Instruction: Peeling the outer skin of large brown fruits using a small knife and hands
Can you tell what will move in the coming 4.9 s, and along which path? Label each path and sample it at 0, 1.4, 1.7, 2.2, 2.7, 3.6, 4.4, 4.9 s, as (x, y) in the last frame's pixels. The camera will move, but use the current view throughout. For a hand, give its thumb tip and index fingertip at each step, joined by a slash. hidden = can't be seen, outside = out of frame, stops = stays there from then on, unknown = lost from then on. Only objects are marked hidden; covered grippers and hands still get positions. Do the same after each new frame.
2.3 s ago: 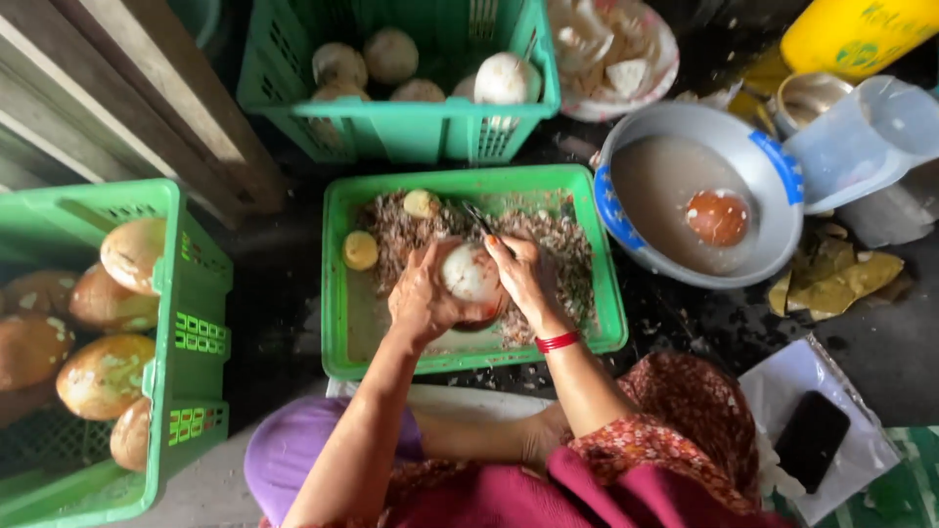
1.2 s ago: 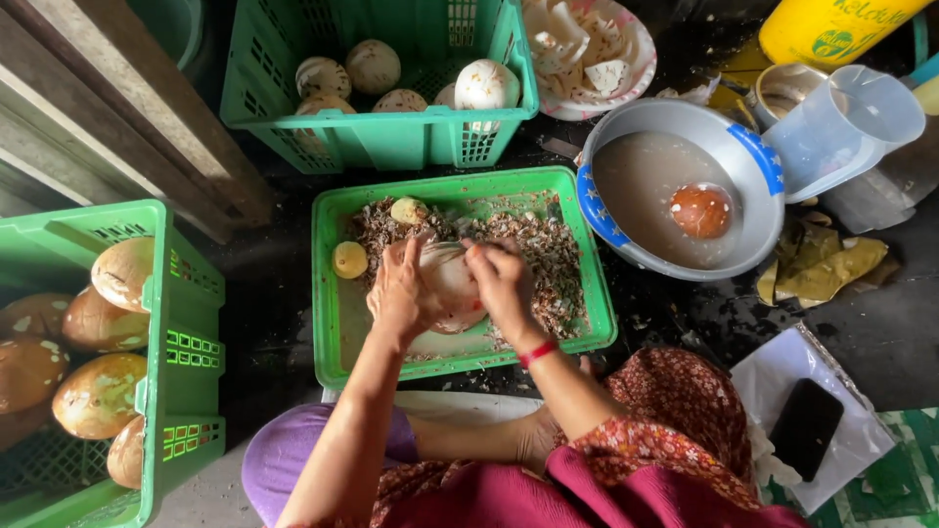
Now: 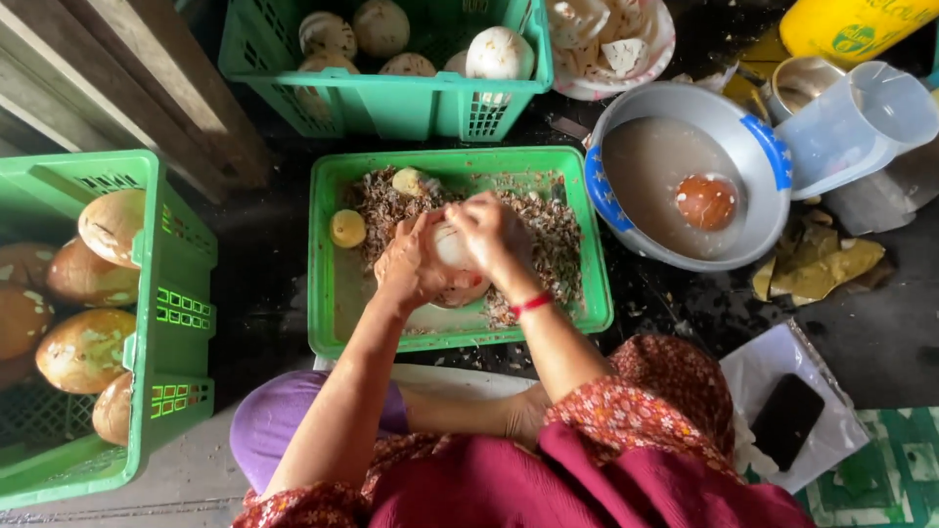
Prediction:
partly peeled coconut: (455, 261) (458, 284) (448, 275) (464, 283) (453, 279) (460, 281) (455, 284) (450, 285)
small metal peeling knife: (439, 201) (458, 234) (431, 258) (479, 216) (441, 223) (479, 204) (459, 229) (445, 246)
left hand: (473, 293)/(442, 220) (485, 316)/(453, 240) (474, 301)/(454, 234) (471, 301)/(449, 237) (470, 309)/(445, 229) (485, 319)/(444, 230) (489, 306)/(450, 236) (480, 293)/(455, 237)
right hand: (445, 214)/(448, 228) (471, 230)/(458, 233) (453, 267)/(451, 260) (482, 232)/(471, 238) (462, 247)/(461, 250) (477, 226)/(468, 230) (458, 238)/(458, 245) (454, 261)/(455, 266)

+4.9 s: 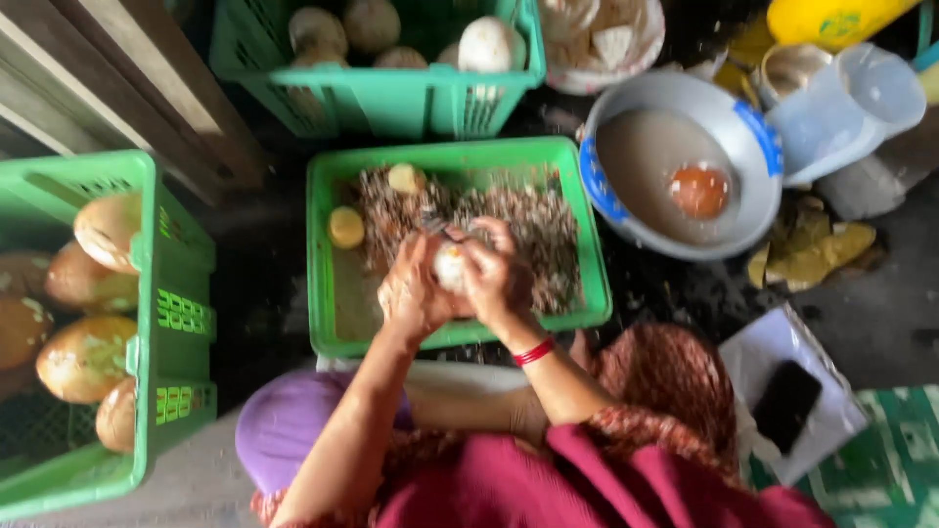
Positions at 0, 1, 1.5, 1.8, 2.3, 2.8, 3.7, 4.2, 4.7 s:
partly peeled coconut: (450, 271) (442, 268) (466, 264) (461, 276) (460, 271) (462, 265) stops
small metal peeling knife: (445, 232) (405, 232) (469, 212) (452, 214) (488, 210) (476, 197) (466, 215) (469, 207) (460, 190)
left hand: (481, 278)/(454, 222) (487, 296)/(447, 232) (469, 299)/(455, 218) (465, 302)/(454, 229) (471, 312)/(457, 227) (486, 298)/(448, 218) (493, 295)/(446, 211) (488, 283)/(451, 209) (488, 285)/(453, 212)
right hand: (454, 247)/(455, 252) (440, 238)/(439, 234) (487, 226)/(486, 234) (460, 229)/(461, 231) (490, 220)/(482, 226) (485, 206)/(474, 212) (484, 229)/(475, 220) (477, 217)/(476, 234) (478, 214)/(476, 231)

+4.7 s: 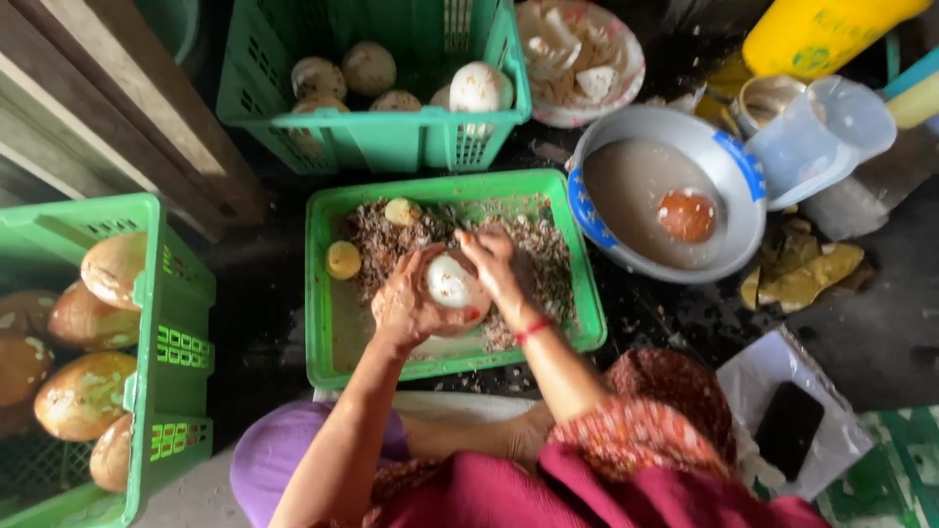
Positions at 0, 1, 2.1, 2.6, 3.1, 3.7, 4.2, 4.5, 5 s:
partly peeled coconut: (452, 290) (456, 294) (455, 298) (445, 284) (455, 275) (456, 281) (441, 274) (443, 283) (458, 277)
small metal peeling knife: (449, 226) (477, 238) (457, 243) (420, 234) (448, 206) (475, 242) (423, 232) (480, 232) (465, 225)
left hand: (478, 315)/(443, 246) (465, 311)/(433, 247) (473, 298)/(452, 247) (455, 300)/(431, 239) (478, 305)/(436, 241) (467, 302)/(437, 232) (476, 308)/(438, 242) (441, 277)/(405, 281) (480, 306)/(440, 246)
right hand: (466, 247)/(466, 263) (476, 245)/(473, 251) (460, 247)/(458, 251) (438, 255)/(441, 260) (456, 226)/(454, 234) (478, 263)/(473, 263) (444, 255)/(447, 254) (482, 240)/(478, 255) (468, 248)/(462, 247)

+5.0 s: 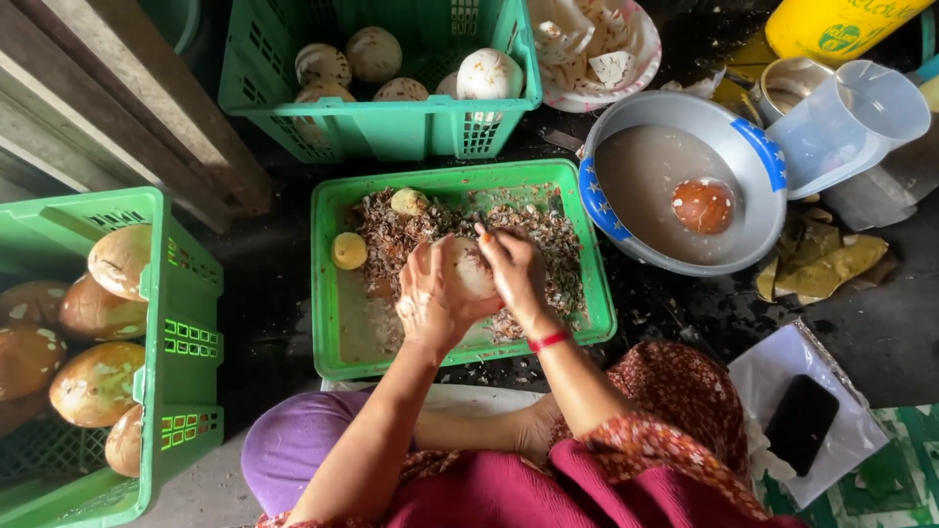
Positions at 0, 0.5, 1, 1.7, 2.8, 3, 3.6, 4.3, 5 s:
partly peeled coconut: (468, 274) (449, 286) (461, 278) (451, 275) (471, 279) (463, 282) (468, 284) (474, 274) (472, 271)
small metal peeling knife: (475, 220) (430, 243) (446, 220) (428, 218) (502, 214) (457, 242) (463, 219) (482, 214) (461, 211)
left hand: (490, 304)/(449, 242) (490, 309)/(450, 249) (491, 310)/(443, 245) (498, 301)/(441, 243) (497, 291)/(430, 239) (494, 314)/(458, 233) (498, 317)/(455, 244) (482, 304)/(462, 230) (496, 306)/(464, 236)
right hand: (479, 244)/(472, 243) (459, 260)/(463, 264) (460, 246)/(461, 251) (443, 243)/(449, 249) (501, 231)/(490, 226) (481, 261)/(479, 269) (474, 237)/(468, 248) (484, 243)/(483, 250) (481, 214)/(469, 229)

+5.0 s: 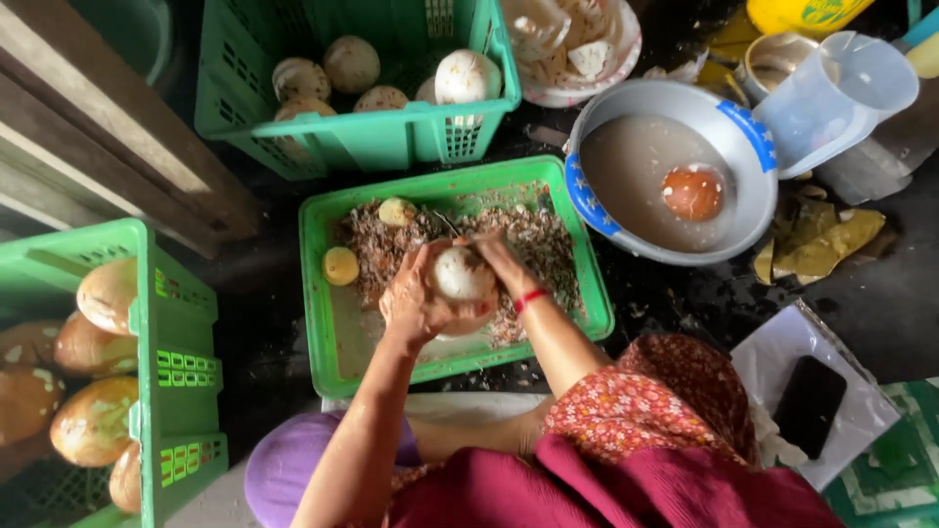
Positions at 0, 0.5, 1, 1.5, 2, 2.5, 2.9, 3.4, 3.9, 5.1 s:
partly peeled coconut: (461, 285) (462, 299) (446, 288) (463, 288) (455, 294) (460, 279) (457, 286) (461, 298) (465, 293) (443, 311)
small metal peeling knife: (446, 226) (448, 241) (416, 252) (435, 219) (455, 224) (452, 223) (435, 227) (444, 224) (456, 241) (407, 264)
left hand: (487, 317)/(450, 250) (484, 327)/(443, 252) (490, 303)/(448, 243) (487, 305)/(442, 241) (471, 311)/(432, 251) (481, 321)/(444, 250) (489, 318)/(440, 241) (481, 318)/(437, 254) (489, 323)/(443, 256) (481, 299)/(440, 249)
right hand: (465, 228)/(457, 242) (459, 256)/(462, 270) (447, 260)/(448, 257) (441, 239)/(443, 243) (463, 240)/(455, 247) (457, 251)/(462, 262) (443, 249)/(448, 250) (447, 237)/(447, 244) (464, 248)/(469, 260) (432, 265)/(433, 264)

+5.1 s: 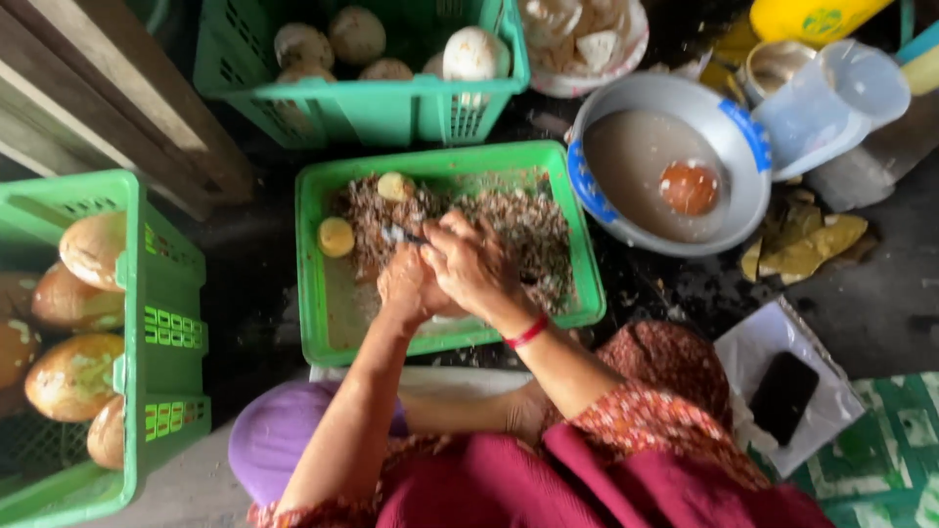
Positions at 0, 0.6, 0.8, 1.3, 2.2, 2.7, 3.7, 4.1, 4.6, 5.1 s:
partly peeled coconut: (440, 286) (457, 267) (453, 259) (460, 258) (452, 267) (444, 284) (461, 274) stops
small metal peeling knife: (406, 236) (478, 218) (452, 206) (441, 201) (443, 215) (407, 240) (506, 228) (505, 230) (477, 236) (477, 219)
left hand: (479, 276)/(441, 223) (467, 304)/(435, 222) (482, 292)/(446, 223) (484, 294)/(449, 225) (480, 283)/(448, 228) (478, 273)/(447, 233) (477, 280)/(434, 234) (484, 301)/(447, 225) (487, 316)/(457, 229) (493, 314)/(453, 230)
right hand: (432, 239)/(433, 238) (484, 227)/(478, 232) (463, 228)/(461, 236) (461, 216)/(461, 231) (452, 239)/(452, 242) (435, 241)/(437, 235) (504, 236)/(492, 244) (507, 243)/(500, 252) (479, 254)/(470, 251) (483, 235)/(473, 240)

